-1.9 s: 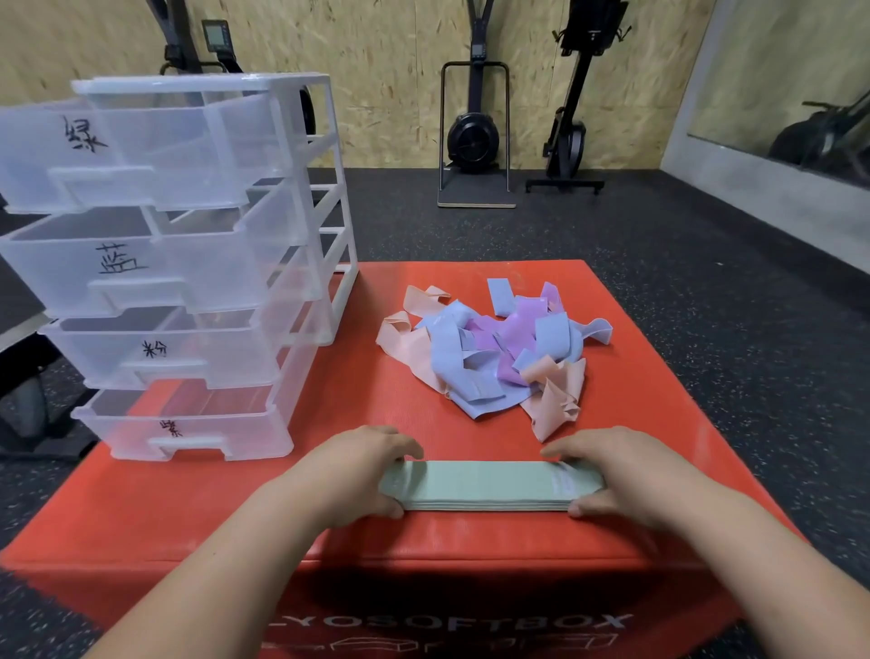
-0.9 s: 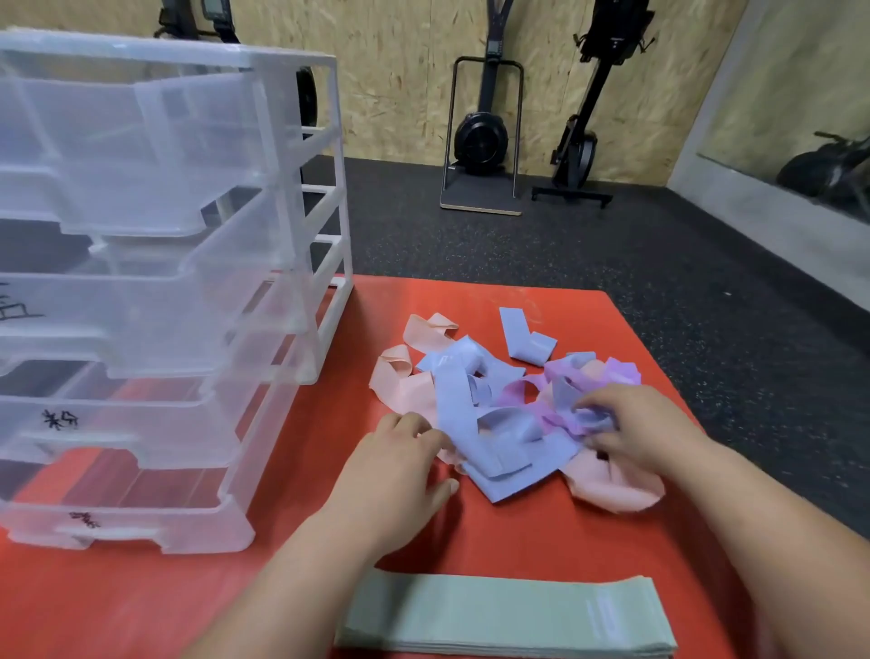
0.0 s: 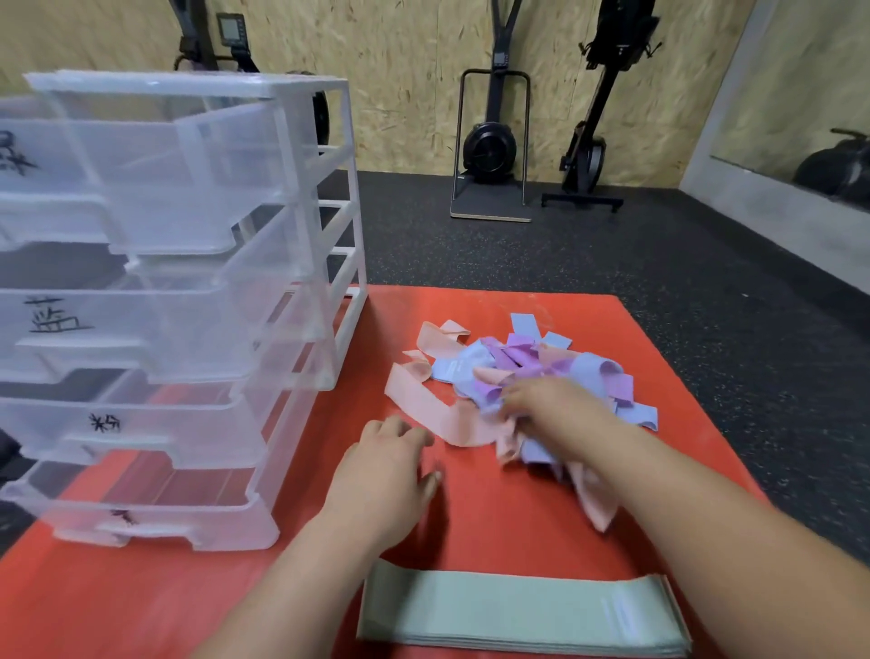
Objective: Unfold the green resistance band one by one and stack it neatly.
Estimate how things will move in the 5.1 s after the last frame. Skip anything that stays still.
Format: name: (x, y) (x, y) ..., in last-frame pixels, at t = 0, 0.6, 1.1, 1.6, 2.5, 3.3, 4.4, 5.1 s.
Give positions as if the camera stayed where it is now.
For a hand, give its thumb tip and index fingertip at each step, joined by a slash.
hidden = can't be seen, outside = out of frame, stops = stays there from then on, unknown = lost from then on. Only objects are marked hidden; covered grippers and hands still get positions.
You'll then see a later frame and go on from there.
stack of green resistance bands: (522, 611) (522, 611) (530, 612) (522, 609) (519, 625) (405, 579) (352, 586) (377, 589)
tangled bunch of pink, purple and blue bands: (546, 385) (575, 378) (585, 384) stops
left hand: (440, 462)/(433, 428) (462, 524)/(454, 475) outside/(505, 594) (489, 652)/(498, 600) (580, 574)/(535, 552) (350, 549)/(349, 559) (259, 578)/(247, 562) (374, 634)/(378, 568)
right hand: (511, 429)/(496, 424) (581, 439)/(559, 412) (635, 609)/(634, 549) (655, 645)/(648, 574) (547, 630)/(581, 500) (436, 646)/(437, 518) (391, 643)/(395, 520) (402, 586)/(443, 529)

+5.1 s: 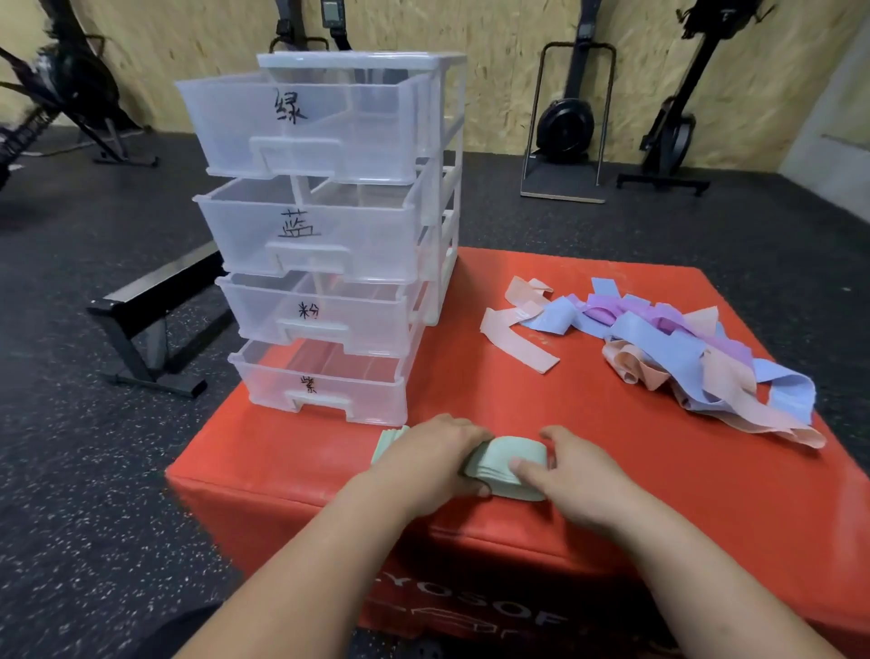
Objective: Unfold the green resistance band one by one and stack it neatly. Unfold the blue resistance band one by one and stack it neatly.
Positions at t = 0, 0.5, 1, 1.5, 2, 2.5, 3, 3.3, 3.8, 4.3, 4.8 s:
stack of green resistance bands: (487, 463) (492, 448) (507, 447) (507, 363) (460, 342) (462, 331) (460, 334) (462, 336) (463, 326) (457, 352) (457, 352)
left hand: (488, 488)/(490, 446) (495, 477)/(486, 436) (511, 463)/(493, 402) (524, 366)/(511, 346) (458, 343)/(448, 327) (470, 351)/(463, 323) (479, 363)/(456, 335) (469, 365)/(453, 331) (471, 364)/(451, 329) (541, 404)/(534, 352) (568, 436)/(571, 388)
right hand: (511, 457)/(539, 431) (509, 447)/(532, 419) (508, 448)/(530, 419) (524, 343)/(504, 295) (466, 325)/(459, 303) (465, 322)/(461, 306) (467, 319)/(468, 302) (477, 321)/(470, 308) (503, 315)/(495, 300) (562, 372)/(570, 350) (648, 353)/(650, 341)

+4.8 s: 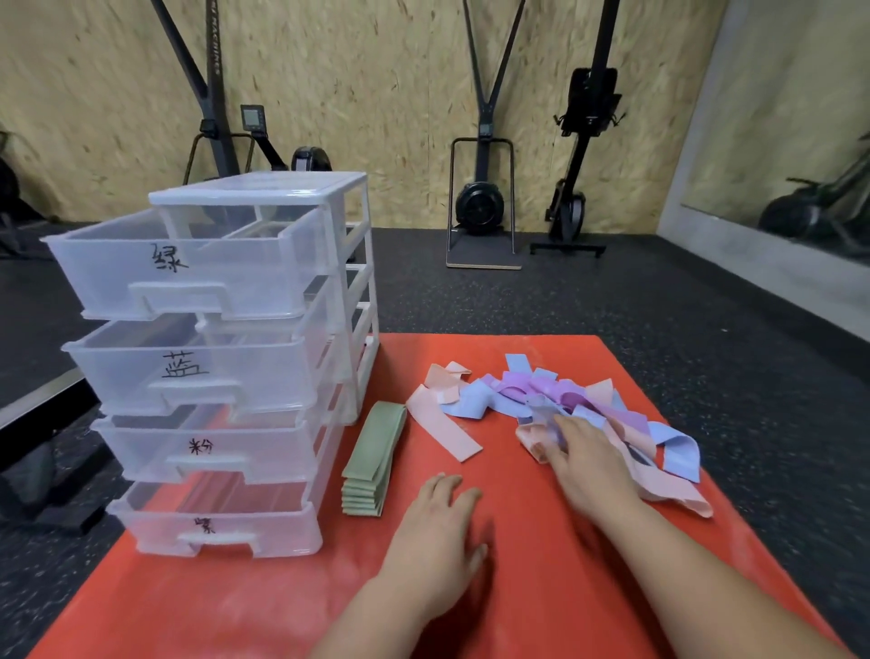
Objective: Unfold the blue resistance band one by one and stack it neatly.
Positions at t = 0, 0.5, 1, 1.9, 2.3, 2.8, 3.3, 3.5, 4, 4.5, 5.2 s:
blue resistance band: (576, 423) (544, 467) (546, 583) (537, 538) (527, 557) (529, 568) stops
blue resistance band: hidden hidden (552, 432) (552, 432) (552, 432) (552, 432) (552, 432) (551, 421) (591, 418) (578, 460) (562, 447)
left hand: (482, 538)/(482, 484) (511, 514)/(489, 467) (502, 536)/(490, 506) (425, 485)/(428, 487) (422, 530)/(414, 520) (475, 537)/(467, 509) (489, 512)/(485, 491) (489, 505)/(485, 484) (506, 501)/(504, 479) (550, 486)/(537, 447) (544, 482)/(547, 482)
right hand: (548, 438)/(551, 423) (561, 461)/(575, 440) (542, 549)/(534, 526) (593, 569)/(590, 540) (614, 563)/(614, 539) (598, 530)/(599, 505) (544, 479)/(547, 449) (572, 444)/(570, 430) (643, 417)/(639, 404) (604, 446)/(606, 439) (587, 438)/(588, 430)

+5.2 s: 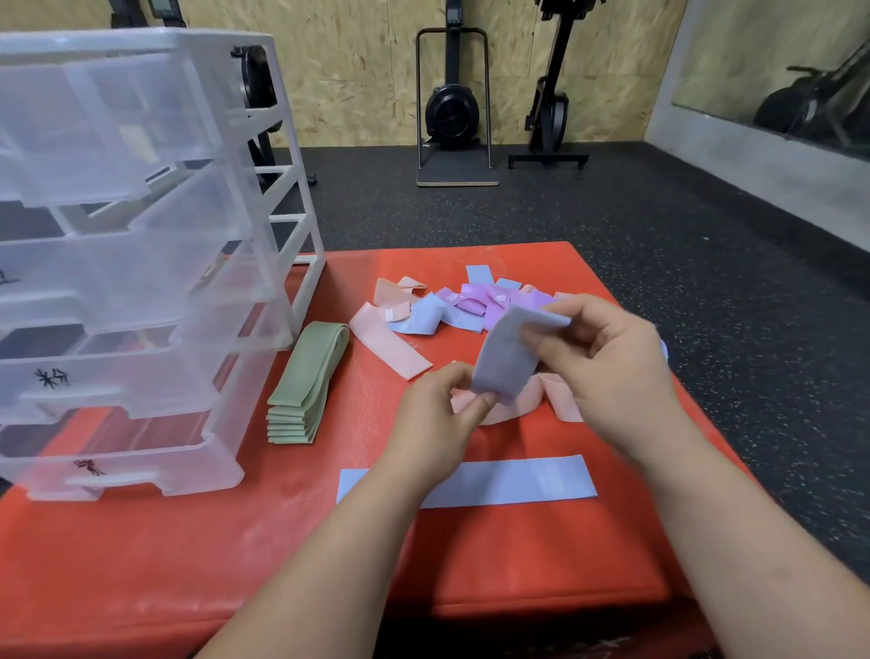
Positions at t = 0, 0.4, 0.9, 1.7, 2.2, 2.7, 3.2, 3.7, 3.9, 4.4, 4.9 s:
blue resistance band: (508, 353) (556, 344) (528, 403) (467, 480) stops
blue resistance band: (428, 314) (428, 314) (428, 314) (428, 314) (428, 314) (428, 314) (428, 314) (420, 312) (434, 298) (464, 314) (451, 392)
left hand: (489, 394)/(492, 393) (458, 397)/(463, 393) (401, 392)/(401, 389) (354, 465)/(360, 443) (354, 515)/(369, 448) (367, 510)/(370, 444) (417, 431)/(412, 389) (414, 413)/(404, 383) (414, 411)/(405, 384) (415, 376)/(400, 340) (447, 403)/(451, 398)
right hand: (531, 337)/(531, 327) (620, 313)/(619, 308) (638, 376)/(631, 370) (579, 480)/(594, 465) (593, 507)/(568, 453) (578, 503)/(561, 457) (452, 355)/(449, 334) (425, 337)/(434, 326) (450, 301)/(447, 295) (488, 300)/(484, 269) (474, 393)/(454, 365)

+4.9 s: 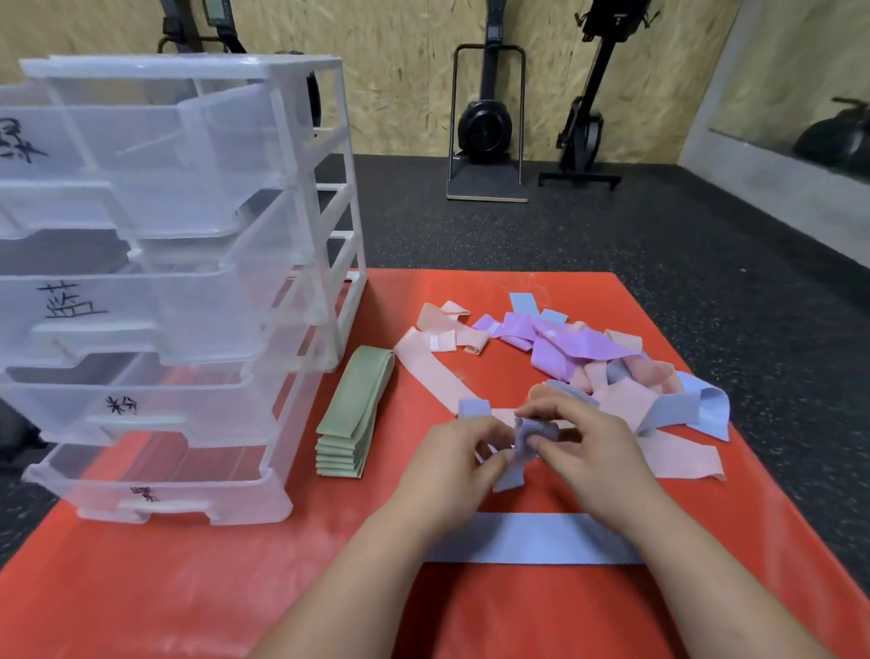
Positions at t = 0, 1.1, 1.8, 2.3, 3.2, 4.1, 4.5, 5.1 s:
blue resistance band: (514, 440) (541, 456) (561, 433) (577, 456) (519, 540) (526, 544) (535, 539) (535, 539)
blue resistance band: (568, 394) (568, 394) (568, 394) (568, 394) (568, 394) (568, 394) (568, 394) (579, 354)
left hand: (508, 451)/(512, 446) (510, 447)/(521, 433) (508, 459)/(491, 461) (453, 465)/(443, 463) (396, 529)/(396, 487) (419, 570)/(424, 494) (472, 483)/(469, 451) (498, 452)/(500, 432)
right hand: (537, 443)/(522, 415) (562, 465)/(561, 417) (614, 419)/(628, 374) (693, 444)/(708, 410) (635, 540)/(618, 506) (650, 573)/(626, 520) (612, 443)/(607, 416) (601, 366)/(587, 348)

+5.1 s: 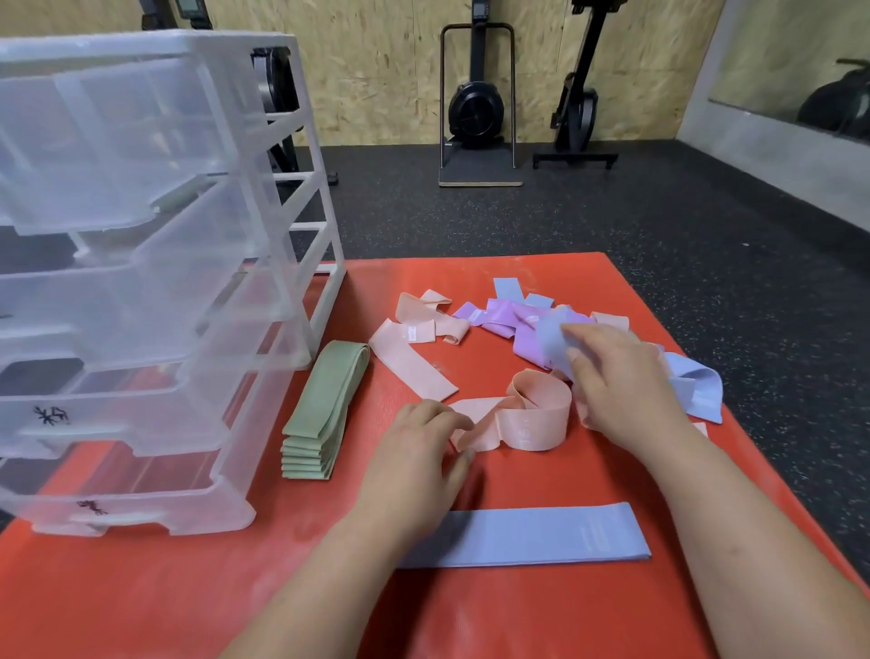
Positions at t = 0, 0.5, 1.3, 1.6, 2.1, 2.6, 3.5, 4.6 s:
blue resistance band: (559, 340) (563, 385) (488, 418) (483, 422) (495, 396) (508, 442) (497, 536) (514, 538)
left hand: (470, 448)/(473, 426) (478, 428)/(475, 400) (446, 418)/(463, 403) (452, 409)/(463, 410) (386, 377)/(390, 372) (380, 421)/(382, 407) (377, 515)/(372, 489) (477, 487)/(477, 438)
right hand: (578, 351)/(564, 333) (565, 375)/(557, 321) (497, 424)/(488, 372) (493, 437)/(480, 389) (580, 421)/(577, 402) (633, 447)/(638, 391) (621, 543)/(608, 477) (626, 464)/(621, 421)

